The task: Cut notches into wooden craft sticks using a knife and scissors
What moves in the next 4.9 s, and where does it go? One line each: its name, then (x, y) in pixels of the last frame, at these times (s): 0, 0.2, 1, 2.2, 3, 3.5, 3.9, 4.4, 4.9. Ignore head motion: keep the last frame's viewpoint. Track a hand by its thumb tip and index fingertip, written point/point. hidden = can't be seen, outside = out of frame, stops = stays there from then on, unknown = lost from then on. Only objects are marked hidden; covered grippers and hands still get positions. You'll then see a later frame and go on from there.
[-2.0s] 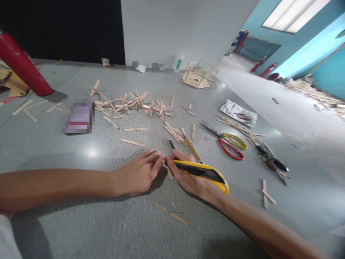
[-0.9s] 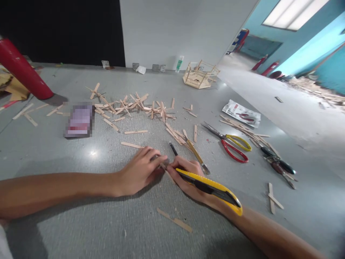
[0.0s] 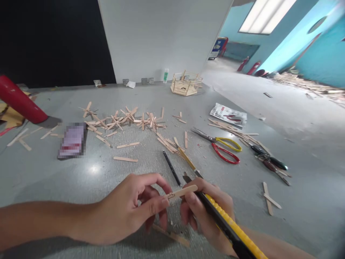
large yellow and black utility knife: (222, 220) (222, 218) (223, 224) (219, 223) (231, 215) (215, 193) (198, 200) (194, 196) (196, 188)
notched wooden craft stick: (175, 195) (175, 195) (170, 206) (172, 200) (176, 202) (155, 192) (158, 186) (158, 185) (160, 179)
left hand: (179, 199)/(171, 202) (178, 201)/(171, 202) (178, 201)/(167, 214) (176, 196)/(166, 201) (168, 189)/(161, 196) (154, 184)/(157, 183) (159, 184)/(151, 186) (162, 178)/(150, 177) (148, 188)/(159, 179)
right hand: (183, 192)/(182, 204) (184, 192)/(183, 206) (178, 194)/(183, 213) (181, 192)/(173, 199) (206, 185)/(188, 170) (172, 177)/(172, 176) (161, 183)/(164, 191) (160, 180)/(164, 189) (163, 173)/(169, 186)

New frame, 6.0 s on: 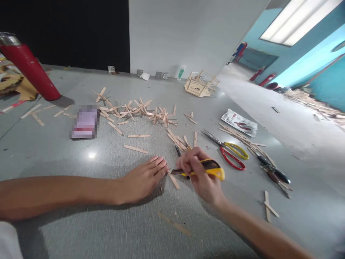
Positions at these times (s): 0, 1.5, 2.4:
right hand: (189, 158)/(189, 164) (196, 157)/(197, 174) (195, 160)/(195, 176)

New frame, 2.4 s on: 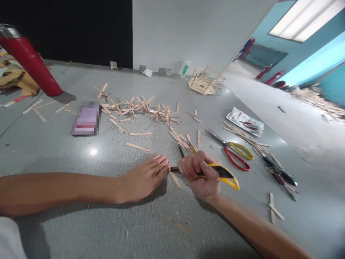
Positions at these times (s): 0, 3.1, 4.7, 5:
left hand: (158, 179)/(171, 168) (160, 178)/(165, 165) (161, 178)/(166, 167) (163, 171)/(165, 167)

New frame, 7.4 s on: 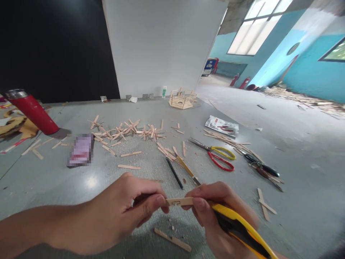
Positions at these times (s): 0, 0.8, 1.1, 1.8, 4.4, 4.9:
large yellow and black utility knife: (233, 223) (188, 181) (188, 180) (192, 186) hidden (190, 190)
notched wooden craft stick: (177, 202) (160, 189) (159, 201) (160, 197) (165, 190) (166, 191)
left hand: (167, 200)/(161, 220) (155, 186)/(144, 196) (158, 196)/(146, 201) (162, 203)/(163, 188) (152, 196)/(162, 184) (153, 197)/(162, 184)
right hand: (191, 196)/(193, 202) (180, 171)/(184, 191) (179, 170)/(181, 189) (183, 172)/(185, 194) unknown

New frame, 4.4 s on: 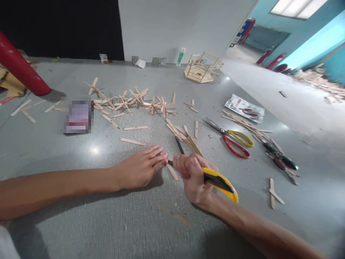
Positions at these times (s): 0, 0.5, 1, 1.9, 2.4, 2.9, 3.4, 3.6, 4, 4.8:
large yellow and black utility knife: hidden (212, 184) (237, 165) (243, 172) (231, 170) (220, 169) (220, 168) (219, 169) (220, 168) (222, 172)
left hand: (155, 172)/(167, 161) (156, 173)/(167, 162) (161, 170)/(166, 167) (162, 165)/(161, 165) (155, 165)/(169, 159) (151, 170)/(169, 161) (153, 170)/(170, 161) (153, 170)/(170, 161) (152, 170)/(169, 160) (157, 171)/(168, 159)

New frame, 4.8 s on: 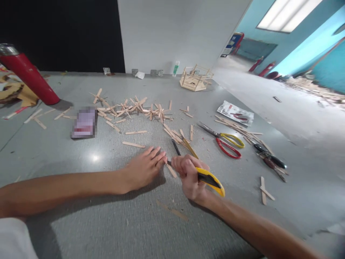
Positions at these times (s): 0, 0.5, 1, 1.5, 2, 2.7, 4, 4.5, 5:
large yellow and black utility knife: (200, 159) (201, 161) (201, 164) (198, 148) (197, 158) (188, 147) (196, 156) stops
notched wooden craft stick: (169, 167) (169, 167) (169, 167) (169, 168) (170, 167) (170, 168) (157, 155) (168, 157) (172, 166)
left hand: (156, 172)/(167, 161) (157, 171)/(166, 159) (157, 172)/(166, 160) (157, 168)/(166, 158) (158, 169)/(166, 159) (157, 167)/(167, 159) (171, 157)/(159, 162) (167, 168)/(161, 169) (169, 173)/(162, 185)

